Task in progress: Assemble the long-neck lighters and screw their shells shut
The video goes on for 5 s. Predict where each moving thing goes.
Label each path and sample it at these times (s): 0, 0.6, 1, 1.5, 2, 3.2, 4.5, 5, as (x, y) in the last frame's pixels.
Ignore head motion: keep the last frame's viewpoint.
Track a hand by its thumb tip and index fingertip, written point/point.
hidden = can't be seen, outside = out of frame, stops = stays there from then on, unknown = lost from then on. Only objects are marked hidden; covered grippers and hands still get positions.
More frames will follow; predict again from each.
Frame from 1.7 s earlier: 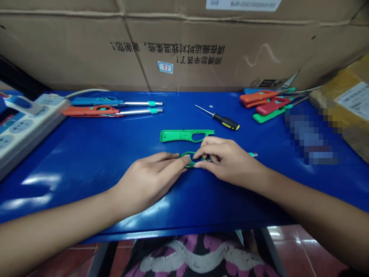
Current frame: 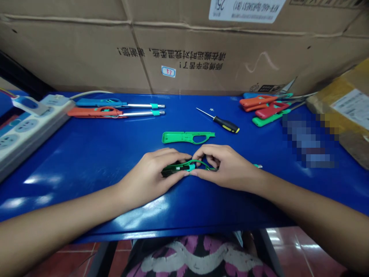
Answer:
open green long-neck lighter: (191, 166) (194, 168) (194, 170) (195, 172) (195, 172) (197, 175) (197, 178) (195, 170)
left hand: (189, 172)/(193, 160) (186, 172)/(193, 171) (189, 175)/(192, 174) (188, 176)/(194, 173) (187, 175)/(195, 173) (189, 175)/(196, 174) (190, 175)/(197, 174) (188, 169)/(195, 165)
right hand: (193, 172)/(195, 165) (193, 173)/(198, 171) (193, 178)/(199, 175) (195, 177)/(200, 176) (198, 178)/(201, 177) (201, 182)/(205, 180) (200, 183)/(209, 179) (195, 168)/(209, 172)

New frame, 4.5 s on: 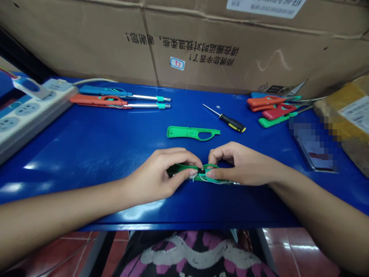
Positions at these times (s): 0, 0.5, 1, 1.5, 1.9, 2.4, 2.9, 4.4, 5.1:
open green long-neck lighter: (202, 174) (200, 166) stops
left hand: (195, 170)/(202, 170) (192, 164)/(201, 161) (193, 161)/(196, 158) (193, 161)/(197, 157) (193, 163)/(200, 161) (193, 162)/(199, 160) (193, 162)/(199, 160) (191, 165)/(198, 164) (191, 166)/(199, 164)
right hand: (204, 179)/(213, 177) (201, 164)/(213, 169) (202, 157)/(208, 164) (202, 156)/(209, 165) (202, 158)/(208, 167) (204, 156)/(209, 163) (203, 157)/(207, 164) (205, 158)/(209, 164) (205, 161)/(212, 166)

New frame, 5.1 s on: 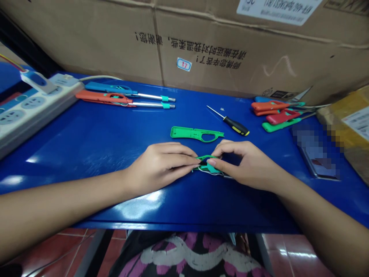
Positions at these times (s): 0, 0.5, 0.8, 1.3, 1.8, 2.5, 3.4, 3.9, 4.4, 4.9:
open green long-neck lighter: (204, 165) (204, 164) (204, 165) (204, 166) (203, 166) (201, 162) (202, 161) (201, 160) (202, 158) (203, 158)
left hand: (194, 168)/(202, 165) (194, 166)/(201, 164) (195, 167)/(202, 165) (195, 166)/(205, 168) (198, 166)/(203, 156) (197, 159)/(198, 152) (197, 160)/(199, 152) (199, 169)/(202, 153) (192, 162)/(206, 154) (191, 161)/(204, 149)
right hand: (209, 163)/(215, 168) (204, 161)/(210, 165) (206, 168)/(211, 167) (207, 170)/(215, 170) (205, 174)/(214, 172) (212, 168)/(209, 165) (212, 167)/(213, 171) (208, 166)/(208, 161) (208, 164)/(211, 160) (208, 163)/(211, 160)

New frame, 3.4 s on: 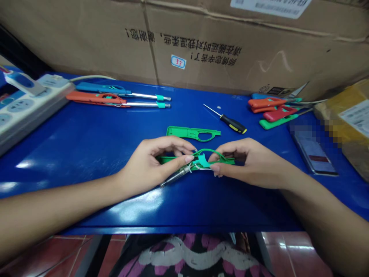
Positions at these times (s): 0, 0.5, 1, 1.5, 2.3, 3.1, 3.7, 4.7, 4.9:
open green long-neck lighter: (199, 161) (198, 161) (199, 158) (200, 158) (206, 153) (206, 154) (205, 155) (204, 152) (204, 151)
left hand: (193, 160)/(195, 152) (196, 170)/(199, 153) (189, 162)/(203, 154) (188, 161)/(201, 148) (189, 175)/(207, 151) (189, 175)/(207, 151) (189, 170)/(206, 153) (187, 169)/(204, 159) (187, 169)/(205, 159)
right hand: (208, 167)/(210, 171) (205, 166)/(205, 161) (205, 164)/(208, 160) (205, 163)/(208, 159) (215, 158)/(215, 145) (226, 160)/(224, 167) (224, 161)/(226, 165) (213, 159)/(208, 158) (214, 159)/(206, 153)

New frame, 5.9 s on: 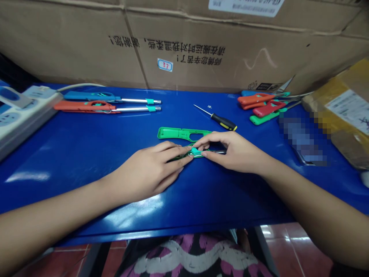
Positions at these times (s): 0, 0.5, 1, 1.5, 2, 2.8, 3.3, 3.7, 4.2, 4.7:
open green long-neck lighter: (195, 152) (195, 153) (193, 155) (190, 158) (190, 160) (187, 160) stops
left hand: (180, 170)/(196, 159) (181, 173)/(197, 160) (184, 168)/(192, 160) (186, 164)/(188, 163) (184, 167)/(191, 157) (183, 168)/(186, 151) (180, 166)/(187, 152) (179, 167)/(184, 154) (180, 167)/(182, 156) (180, 165)/(182, 158)
right hand: (201, 153)/(195, 150) (201, 153)/(203, 158) (201, 158)/(204, 160) (198, 161)/(200, 164) (200, 163)/(198, 168) (194, 163)/(195, 166) (198, 163)/(195, 167) (195, 161)/(193, 167) (196, 159)/(195, 166) (195, 162)/(192, 160)

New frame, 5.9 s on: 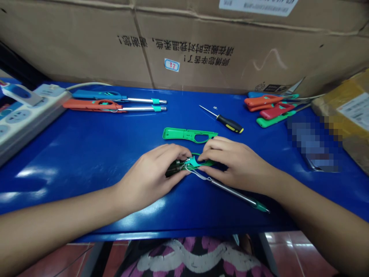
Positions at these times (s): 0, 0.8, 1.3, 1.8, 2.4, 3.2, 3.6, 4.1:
left hand: (187, 170)/(189, 161) (189, 173)/(190, 160) (190, 174)/(190, 158) (190, 173)/(187, 161) (188, 165)/(187, 151) (182, 160)/(187, 157) (181, 161)/(187, 158) (186, 168)/(193, 160)
right hand: (201, 169)/(199, 163) (201, 167)/(202, 170) (200, 166)/(201, 170) (199, 164)/(202, 170) (201, 159)/(204, 166) (201, 162)/(203, 167) (200, 164)/(202, 168) (201, 166)/(206, 169)

